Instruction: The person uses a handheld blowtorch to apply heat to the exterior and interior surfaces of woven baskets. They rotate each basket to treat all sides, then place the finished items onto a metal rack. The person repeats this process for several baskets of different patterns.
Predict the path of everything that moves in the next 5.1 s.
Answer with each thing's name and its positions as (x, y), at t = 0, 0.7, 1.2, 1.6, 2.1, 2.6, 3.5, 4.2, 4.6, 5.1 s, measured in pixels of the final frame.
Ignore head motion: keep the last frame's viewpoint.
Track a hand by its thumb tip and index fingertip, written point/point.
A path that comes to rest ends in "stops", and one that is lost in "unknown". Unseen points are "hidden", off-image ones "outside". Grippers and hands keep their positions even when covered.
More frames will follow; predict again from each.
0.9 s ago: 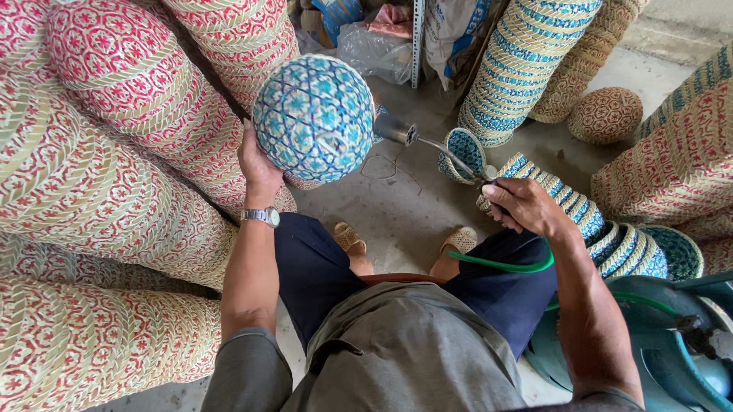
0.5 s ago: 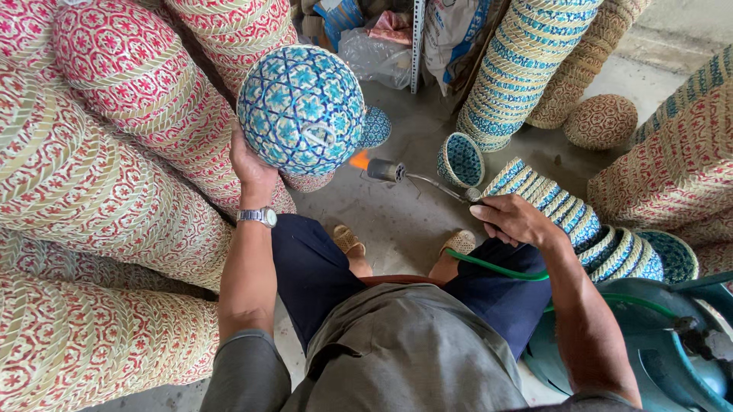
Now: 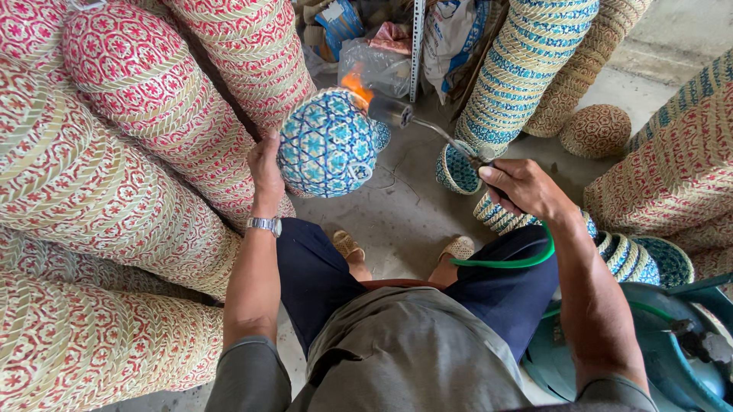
blue patterned woven basket: (328, 144) (330, 145) (318, 138) (316, 138) (306, 135) (310, 130) (320, 142) (342, 136) (386, 145) (419, 204)
blowtorch with green hose: (447, 137) (413, 164) (431, 170) (427, 157) (434, 153) (450, 151) (433, 157) (417, 135) (456, 120) (463, 129)
left hand: (272, 133)/(280, 149) (298, 151)/(307, 140) (275, 154)/(286, 142) (274, 150)/(283, 137) (255, 147)/(266, 138) (252, 142)/(263, 137) (322, 170)/(321, 160) (348, 197)/(356, 187) (403, 213)/(410, 196) (380, 172)/(365, 159)
right hand: (483, 172)/(493, 197) (447, 186)/(465, 198) (459, 203)/(477, 219) (466, 187)/(477, 203) (474, 181)/(489, 202) (478, 179)/(489, 200) (465, 190)/(480, 200) (442, 171)/(457, 182) (434, 172)/(456, 182) (468, 180)/(481, 177)

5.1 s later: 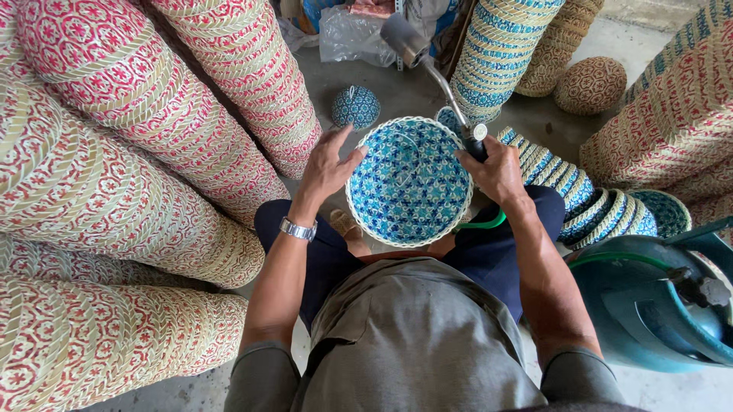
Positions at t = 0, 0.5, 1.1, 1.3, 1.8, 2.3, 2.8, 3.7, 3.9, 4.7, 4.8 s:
blue patterned woven basket: (409, 182) (381, 138) (290, 109) (287, 112) (335, 122) (303, 110) (330, 115) (340, 112) (324, 112) (369, 133) (386, 145)
blowtorch with green hose: (450, 100) (412, 144) (400, 175) (396, 182) (386, 167) (424, 139) (417, 152) (411, 167) (442, 160) (474, 103) (476, 98)
left hand: (367, 151)/(350, 138) (339, 169)/(341, 164) (302, 170)/(276, 152) (304, 170)/(278, 154) (336, 178)/(319, 164) (309, 169)/(291, 153) (319, 168)/(312, 154) (303, 148)/(304, 148) (287, 144)/(289, 145) (328, 169)/(330, 158) (340, 176)/(343, 163)
right hand: (458, 154)/(471, 150) (441, 174)/(455, 170) (427, 203)/(438, 194) (426, 207)/(438, 199) (412, 191)/(425, 185) (442, 180)/(461, 184) (435, 185)/(453, 187) (440, 195)/(452, 191) (466, 190)/(479, 201) (458, 151)/(467, 164) (457, 147)/(466, 159)

